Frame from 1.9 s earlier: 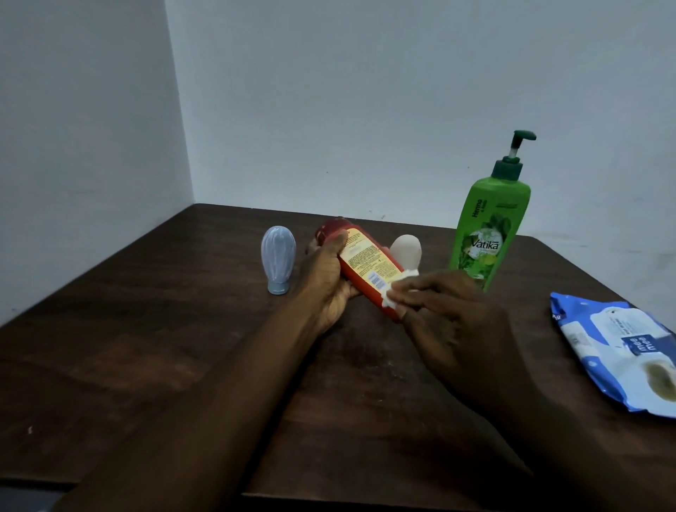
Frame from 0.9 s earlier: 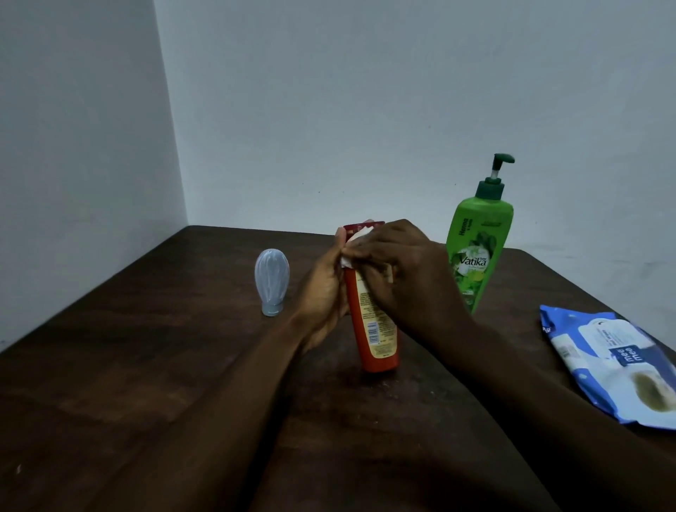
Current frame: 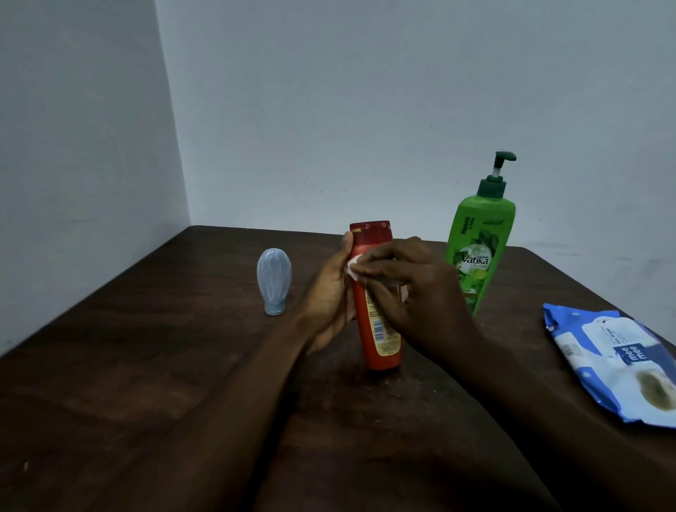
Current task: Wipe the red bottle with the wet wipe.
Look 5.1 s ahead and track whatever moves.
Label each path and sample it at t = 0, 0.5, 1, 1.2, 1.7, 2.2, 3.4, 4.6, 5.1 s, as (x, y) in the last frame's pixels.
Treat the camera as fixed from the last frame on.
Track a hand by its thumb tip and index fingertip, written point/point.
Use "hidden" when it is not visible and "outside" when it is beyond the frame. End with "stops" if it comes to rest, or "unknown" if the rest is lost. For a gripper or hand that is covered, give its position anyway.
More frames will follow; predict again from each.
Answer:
red shampoo bottle: (372, 298) (376, 294) (382, 296) (389, 295) (392, 304) (394, 293) (379, 294) (371, 294) (369, 296)
white wet wipe: (354, 267) (363, 363) (403, 299) (406, 251) (393, 248) (435, 240) (402, 229) (352, 233) (401, 237)
left hand: (350, 237)/(388, 250) (346, 242)/(391, 256) (384, 262)/(394, 258) (401, 270)/(403, 257) (390, 281)/(395, 265) (400, 280)/(393, 245) (384, 267)/(393, 258) (352, 267)/(355, 275) (351, 263)/(369, 279)
right hand: (369, 278)/(361, 262) (374, 373)/(362, 363) (405, 308)/(401, 288) (412, 255)/(411, 239) (376, 245)/(365, 234) (440, 233)/(440, 217) (409, 230)/(410, 219) (366, 221)/(344, 218) (404, 242)/(403, 221)

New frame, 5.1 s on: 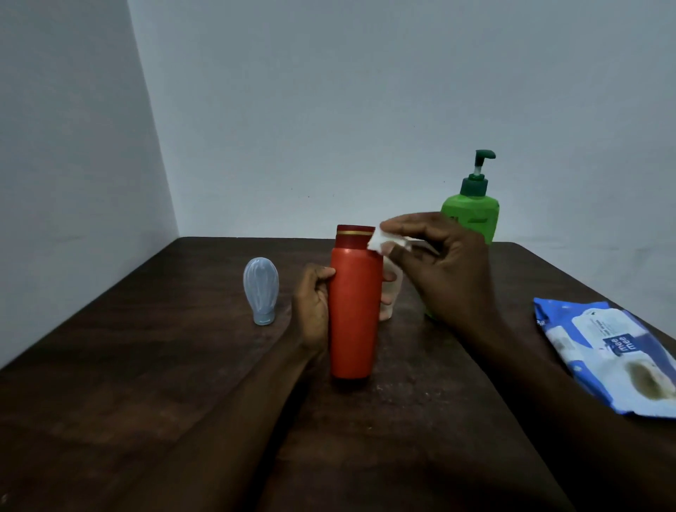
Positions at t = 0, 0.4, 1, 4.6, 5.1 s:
white wet wipe: (384, 241) (347, 267) (340, 370) (364, 354) (375, 245)
left hand: (336, 270)/(353, 286) (334, 275)/(358, 282) (329, 266)/(377, 264) (333, 253)/(351, 257) (358, 271)/(361, 254)
right hand: (388, 245)/(386, 225) (362, 285)/(350, 266) (352, 383)/(341, 377) (379, 366)/(363, 351) (383, 250)/(379, 237)

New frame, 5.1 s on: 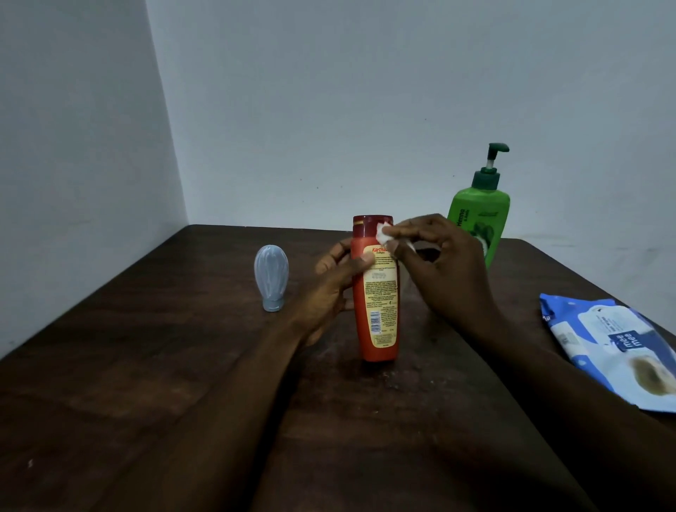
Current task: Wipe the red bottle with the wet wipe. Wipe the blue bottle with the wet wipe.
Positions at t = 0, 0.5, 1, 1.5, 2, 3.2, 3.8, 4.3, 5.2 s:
red shampoo bottle: (376, 288) (363, 276) (342, 259) (338, 253) stops
white wet wipe: (386, 234) (393, 284) (361, 300) (358, 284) (358, 279) (356, 294) (386, 286) (373, 316) (378, 264)
small blue squeeze bottle: (271, 277) (271, 277) (271, 277) (271, 277) (271, 277) (271, 277) (327, 280) (373, 287) (373, 297)
left hand: (369, 260)/(371, 244) (356, 259)/(358, 234) (334, 250)/(329, 221) (326, 257)/(321, 232) (328, 251)/(312, 222) (288, 307)/(263, 279) (343, 314)/(318, 294) (372, 334)/(359, 310) (385, 344)/(363, 312)
right hand: (394, 239)/(390, 227) (392, 280)/(391, 260) (349, 295)/(358, 275) (346, 286)/(356, 264) (352, 282)/(361, 258) (352, 300)/(356, 273) (393, 287)/(388, 266) (394, 328)/(378, 303) (390, 273)/(382, 254)

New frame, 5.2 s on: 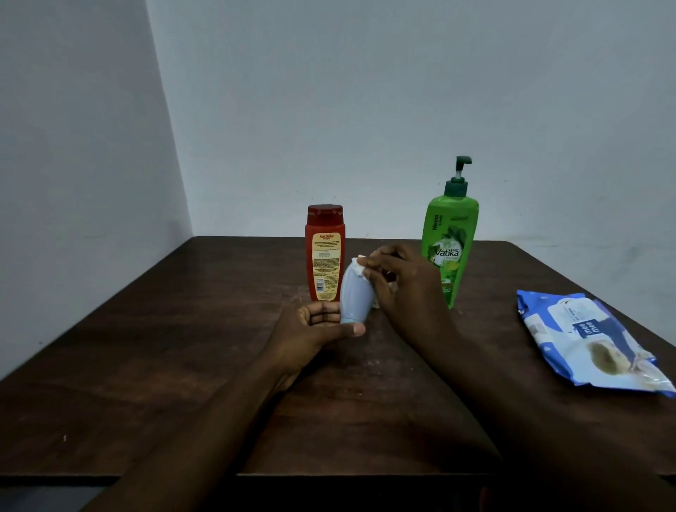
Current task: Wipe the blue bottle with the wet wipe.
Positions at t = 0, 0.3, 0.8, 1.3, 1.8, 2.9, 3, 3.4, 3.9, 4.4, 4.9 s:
white wet wipe: (360, 265) (356, 262) (340, 305) (347, 273) (369, 262) (364, 286) (368, 271) (366, 243) (339, 277) (334, 292) (359, 255)
small blue squeeze bottle: (356, 295) (354, 295) (354, 284) (351, 301) (352, 291) (347, 279) (348, 278) (347, 275) (340, 267) (346, 271) (347, 276)
left hand: (365, 334)/(350, 309) (365, 330)/(347, 307) (358, 334)/(345, 313) (362, 332)/(347, 309) (355, 325)/(342, 303) (352, 311)/(353, 296) (351, 308)/(352, 291) (342, 292)/(335, 259) (328, 288)/(346, 277) (323, 294)/(340, 282) (335, 288)/(352, 285)
right hand: (371, 273)/(363, 256) (370, 264)/(360, 250) (360, 327)/(339, 313) (354, 299)/(344, 277) (369, 255)/(360, 250) (361, 289)/(368, 277) (363, 273)/(370, 261) (362, 247)/(367, 233) (347, 295)/(340, 277) (351, 312)/(337, 294) (369, 268)/(361, 254)

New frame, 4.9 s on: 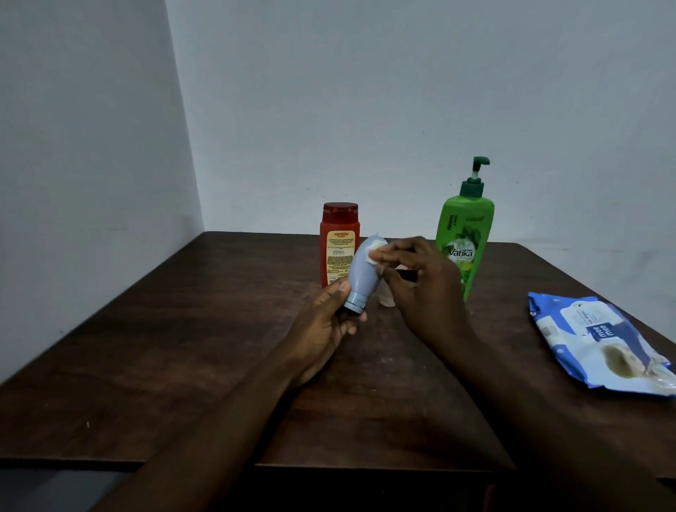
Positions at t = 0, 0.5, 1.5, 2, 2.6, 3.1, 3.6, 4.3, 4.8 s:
white wet wipe: (375, 253) (378, 241) (377, 262) (379, 231) (373, 291) (380, 261) (375, 239) (353, 282) (349, 298)
left hand: (351, 285)/(366, 282) (348, 284)/(364, 280) (354, 281)/(368, 283) (353, 282)/(369, 278) (355, 286)/(364, 278) (356, 286)/(356, 253) (364, 296)/(366, 266) (343, 289)/(360, 280) (335, 283)/(359, 280)
right hand: (385, 266)/(378, 252) (391, 255)/(383, 240) (386, 275)/(379, 257) (387, 233)/(386, 221) (378, 310)/(376, 289) (382, 270)/(384, 250) (382, 245)/(373, 232) (368, 289)/(356, 272) (369, 303)/(352, 283)

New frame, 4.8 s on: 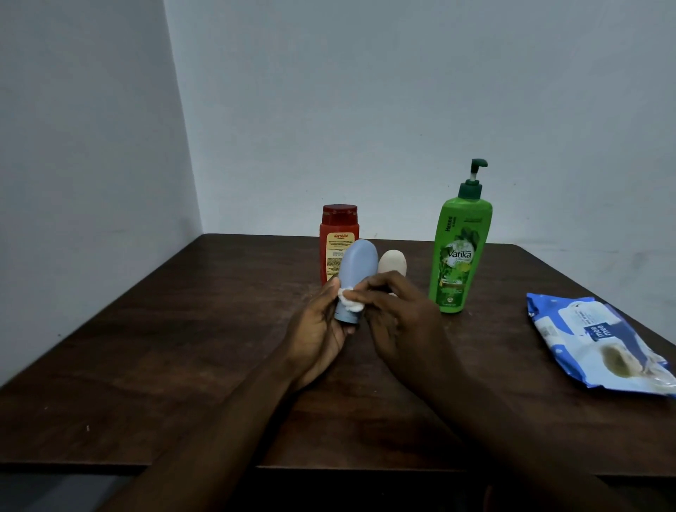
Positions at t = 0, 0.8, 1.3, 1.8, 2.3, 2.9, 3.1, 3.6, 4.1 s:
white wet wipe: (350, 300) (363, 286) (369, 306) (385, 307) (364, 307) (379, 309) (381, 312) (367, 292) (372, 296)
small blue squeeze bottle: (356, 276) (360, 279) (361, 280) (357, 279) (369, 287) (363, 284) (361, 282) (367, 277) (362, 276)
left hand: (335, 284)/(359, 281) (348, 289)/(356, 276) (346, 290)/(352, 275) (347, 290)/(347, 270) (367, 304)/(366, 280) (356, 294)/(363, 275) (354, 293)/(366, 274) (354, 295)/(371, 277) (356, 297)/(369, 280)
right hand: (369, 304)/(352, 285) (379, 291)/(364, 274) (389, 309)/(375, 289) (393, 311)/(386, 291) (381, 313)/(368, 292) (390, 316)/(382, 293) (388, 318)/(383, 295) (382, 298)/(374, 280) (384, 305)/(379, 284)

